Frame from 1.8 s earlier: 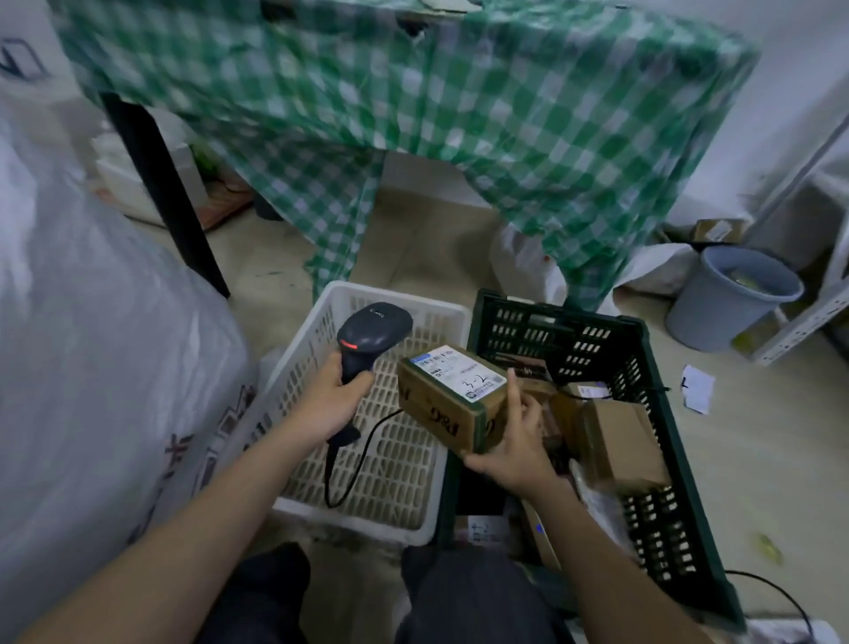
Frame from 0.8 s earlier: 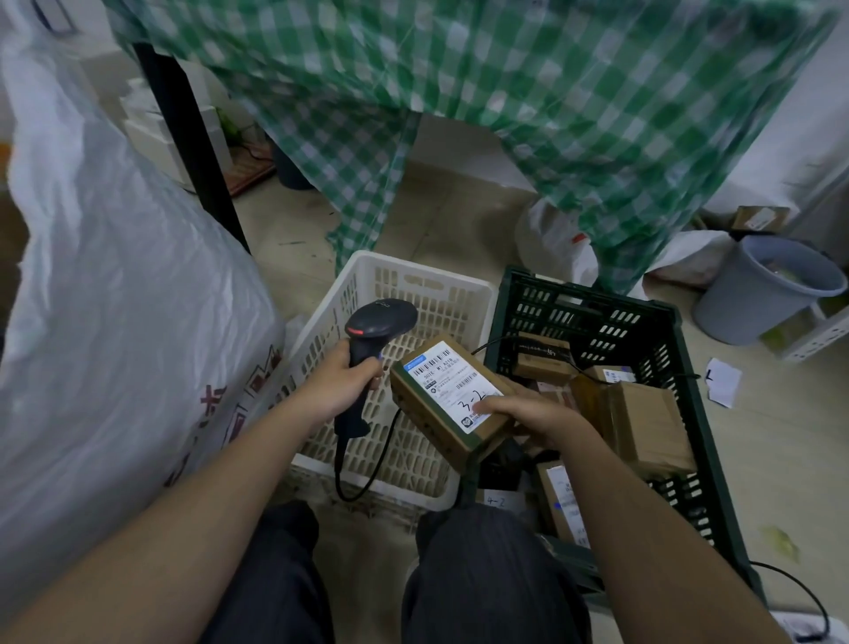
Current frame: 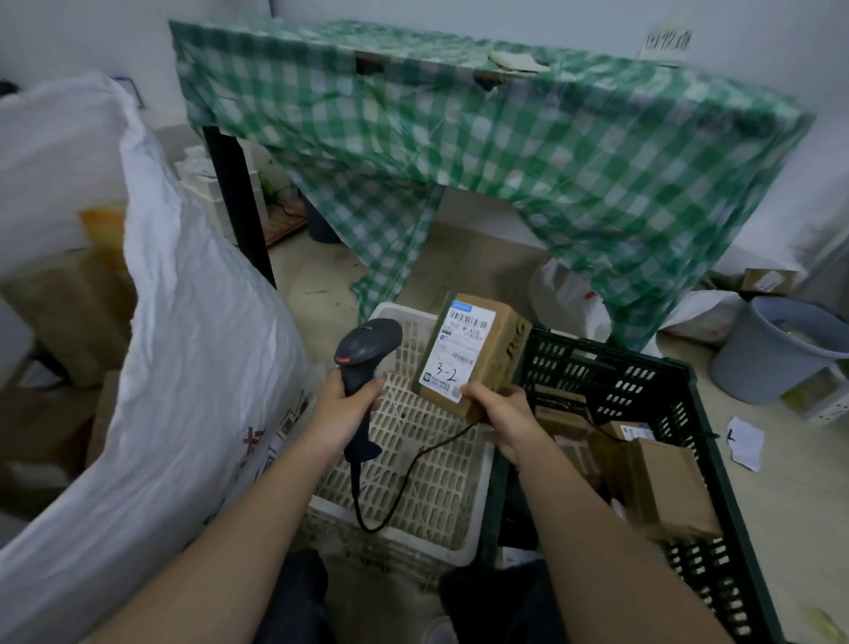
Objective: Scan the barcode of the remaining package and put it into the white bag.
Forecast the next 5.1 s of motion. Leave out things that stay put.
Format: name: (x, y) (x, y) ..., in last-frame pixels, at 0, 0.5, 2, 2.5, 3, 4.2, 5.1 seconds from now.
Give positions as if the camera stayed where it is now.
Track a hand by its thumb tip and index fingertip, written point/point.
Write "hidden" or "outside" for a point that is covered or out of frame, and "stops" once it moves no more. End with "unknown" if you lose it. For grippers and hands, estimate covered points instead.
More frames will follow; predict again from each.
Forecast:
black handheld barcode scanner: (363, 356) (371, 365) (387, 363) (394, 344) (100, 165) (42, 254) (549, 389)
P&G cardboard box marked 3-2: (472, 356) (457, 354) (468, 355) (476, 351) (325, 49) outside hidden
left hand: (380, 379)/(374, 376) (382, 387)/(378, 372) (395, 389)/(387, 367) (407, 370)/(400, 349) (172, 224)/(162, 201) (108, 301)/(86, 285) (555, 415)/(541, 398)
right hand: (459, 387)/(489, 386) (448, 387)/(471, 373) (459, 395)/(480, 375) (467, 393)/(488, 373) (356, 213)/(417, 197) (274, 281)/(286, 269) (635, 505)/(674, 485)

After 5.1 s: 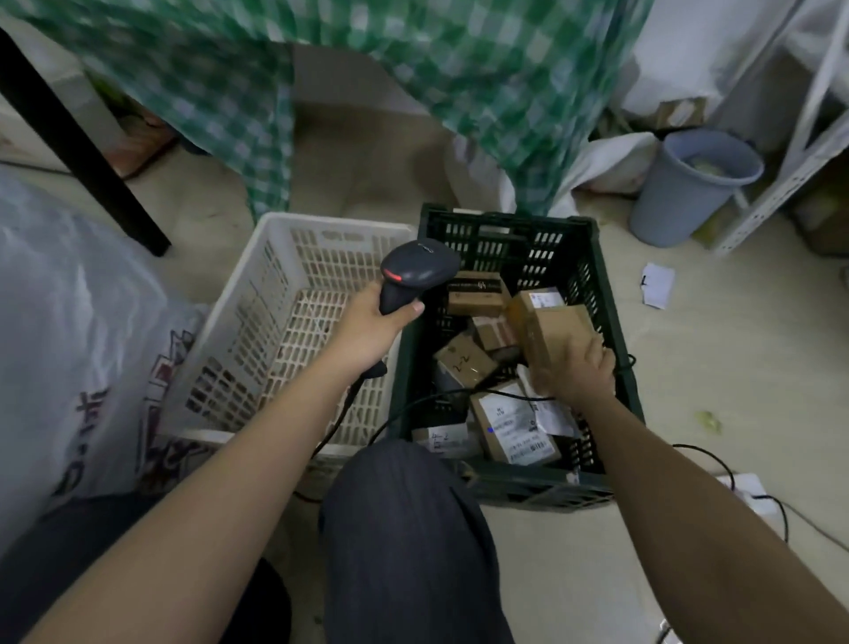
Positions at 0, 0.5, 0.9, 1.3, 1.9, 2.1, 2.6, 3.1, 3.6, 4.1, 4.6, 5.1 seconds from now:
black handheld barcode scanner: (414, 275) (406, 286) (321, 244) (256, 238) (269, 240) (254, 247) (270, 265) (260, 273) (217, 270) (181, 265) (188, 254) (256, 272)
taped cardboard box with yellow-cornered label: (561, 339) (536, 336) (424, 231) (322, 259) (339, 263) (353, 251) (374, 251) (332, 341) (314, 306) (283, 272) (299, 231) (344, 282)
left hand: (421, 301)/(410, 286) (411, 311)/(403, 290) (335, 265)/(326, 256) (275, 259)/(272, 245) (289, 261)/(290, 251) (273, 271)/(271, 264) (283, 288)/(274, 277) (288, 313)/(273, 291) (253, 277)/(250, 284) (217, 261)/(221, 270) (219, 263)/(224, 262) (270, 296)/(257, 274)
right hand: (532, 368)/(570, 341) (517, 370)/(557, 328) (437, 249)/(442, 246) (349, 272)/(337, 277) (322, 276)/(351, 269) (350, 272)/(377, 260) (373, 270)/(400, 258) (336, 326)/(322, 282) (306, 248)/(361, 244) (311, 275)/(327, 220) (306, 240)/(364, 199) (341, 273)/(388, 227)

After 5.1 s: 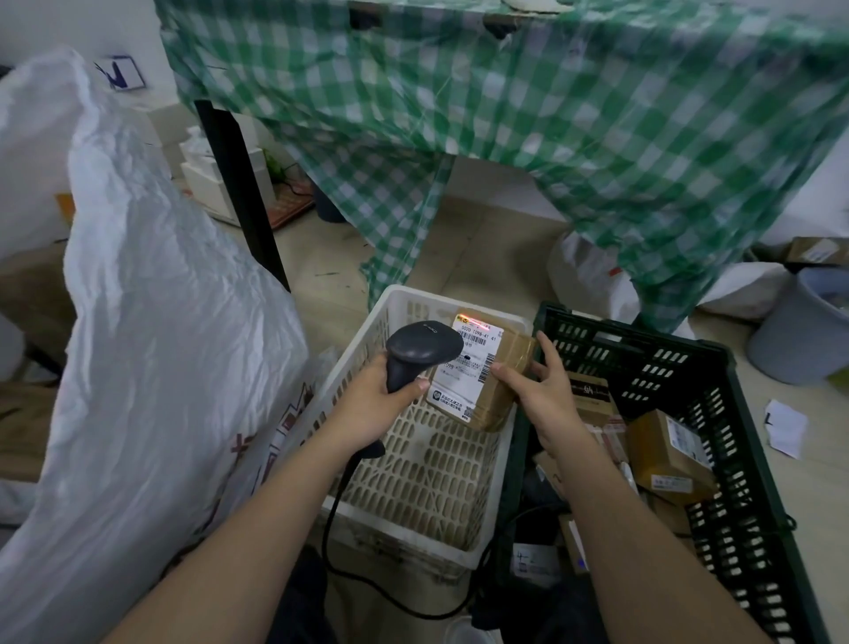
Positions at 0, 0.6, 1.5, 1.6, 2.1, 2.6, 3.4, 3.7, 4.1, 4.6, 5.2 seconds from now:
black handheld barcode scanner: (418, 352) (419, 355) (208, 257) outside outside outside (530, 348) (525, 349) (519, 345) (504, 318) (409, 315)
taped cardboard box with yellow-cornered label: (480, 370) (485, 363) (403, 277) (296, 228) outside (135, 345) stops
small cardboard box with black tape: (592, 396) (592, 396) (592, 396) (592, 396) (592, 396) (592, 396) (592, 396) (592, 396) (580, 388) (586, 367) (482, 347)
left hand: (427, 378)/(417, 353) (431, 380)/(417, 363) (264, 302)/(224, 265) (71, 279)/(47, 237) outside outside (535, 369)/(526, 356) (526, 363)/(521, 357) (520, 356)/(514, 356) (508, 332)/(501, 333) (421, 339)/(414, 329)
right hand: (490, 366)/(536, 327) (499, 364)/(543, 326) (421, 287)/(510, 220) (315, 241)/(428, 168) outside (92, 246)/(112, 210) (613, 437)/(603, 433) (572, 419)/(574, 399) (555, 425)/(561, 371) (566, 382)/(590, 360) (511, 331)/(529, 321)

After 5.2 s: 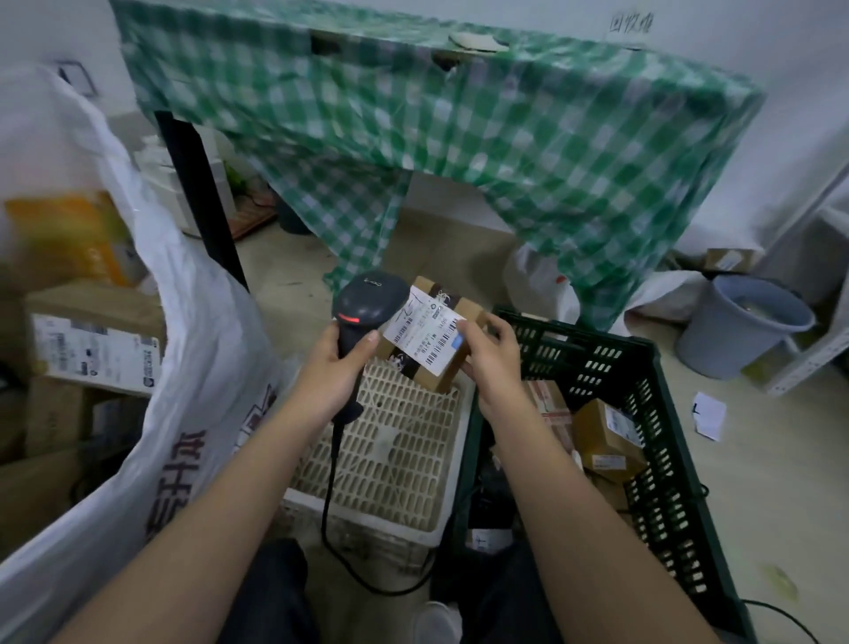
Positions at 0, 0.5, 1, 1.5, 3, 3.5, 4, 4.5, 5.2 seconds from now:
black handheld barcode scanner: (366, 308) (333, 313) (336, 326) (333, 328) (366, 344) (272, 250) outside outside (453, 19)
small cardboard box with black tape: (430, 333) (421, 381) (405, 367) (419, 341) (428, 345) (395, 284) (19, 194) (62, 268) (62, 268)
left hand: (377, 329)/(371, 322) (363, 341)/(344, 324) (366, 352)/(358, 340) (350, 345)/(345, 342) (371, 362)/(368, 343) (290, 277)/(281, 261) outside outside (489, 94)/(468, 81)
right hand: (458, 323)/(475, 315) (429, 345)/(438, 325) (433, 328)/(436, 319) (439, 332)/(450, 328) (448, 332)/(456, 326) (413, 284)/(429, 274) (11, 192)/(76, 169) (55, 216)/(75, 162) (438, 223)/(427, 143)

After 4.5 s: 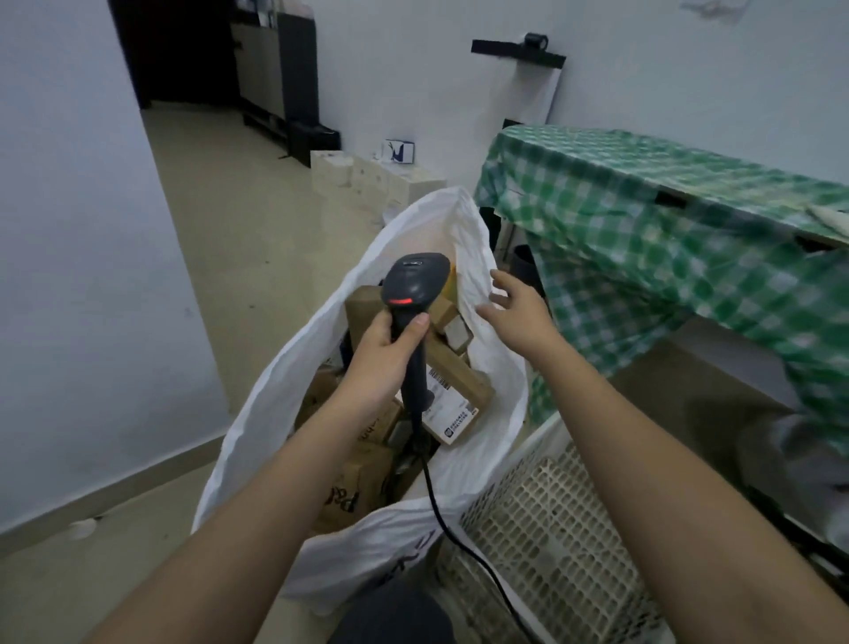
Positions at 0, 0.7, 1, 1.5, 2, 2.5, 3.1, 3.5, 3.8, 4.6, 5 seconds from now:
black handheld barcode scanner: (413, 295) outside outside outside outside outside outside outside outside outside (848, 560)
flat cardboard box with blue dot: outside outside outside outside outside outside outside outside outside (753, 561) (737, 533)
left hand: (425, 312)/(423, 306) outside outside outside/(836, 591) outside outside outside outside outside/(810, 604) (723, 552)/(672, 501) (687, 513)/(647, 498)
right hand: (476, 307)/(493, 271) outside outside outside outside outside outside outside outside (822, 579)/(833, 584) (811, 559)/(823, 564)

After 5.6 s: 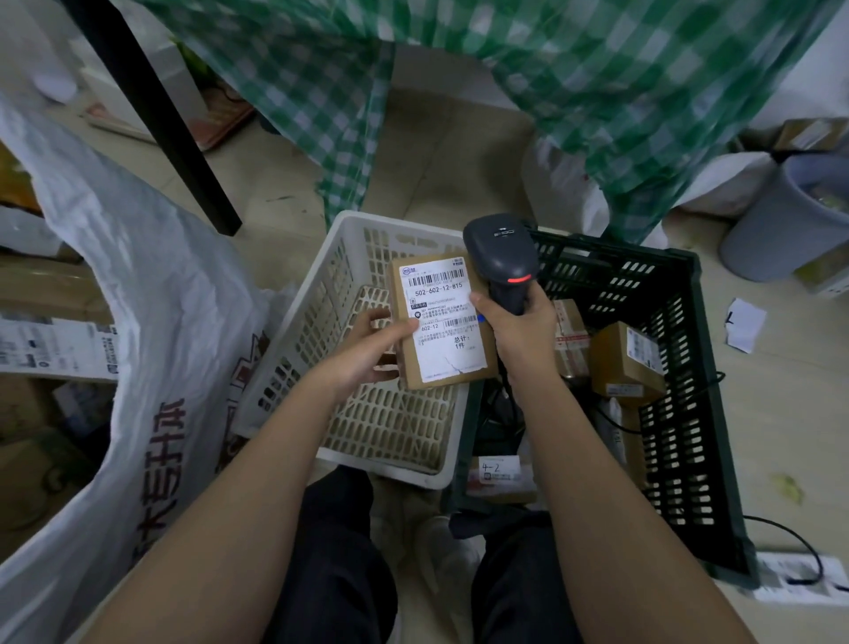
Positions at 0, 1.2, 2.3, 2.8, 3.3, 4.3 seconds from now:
black handheld barcode scanner: (503, 259) (475, 312) (298, 224) (12, 201) (132, 187) outside
flat cardboard box with blue dot: (444, 319) (393, 288) outside outside outside outside
large white woven bag: (119, 372) (119, 372) (119, 372) (119, 372) (119, 372) outside
left hand: (417, 324)/(398, 316) (386, 304)/(354, 283) outside outside outside outside
right hand: (472, 295)/(493, 274) (475, 347)/(484, 355) (272, 267)/(300, 292) outside/(51, 256) (150, 244)/(163, 218) (5, 174)/(27, 129)

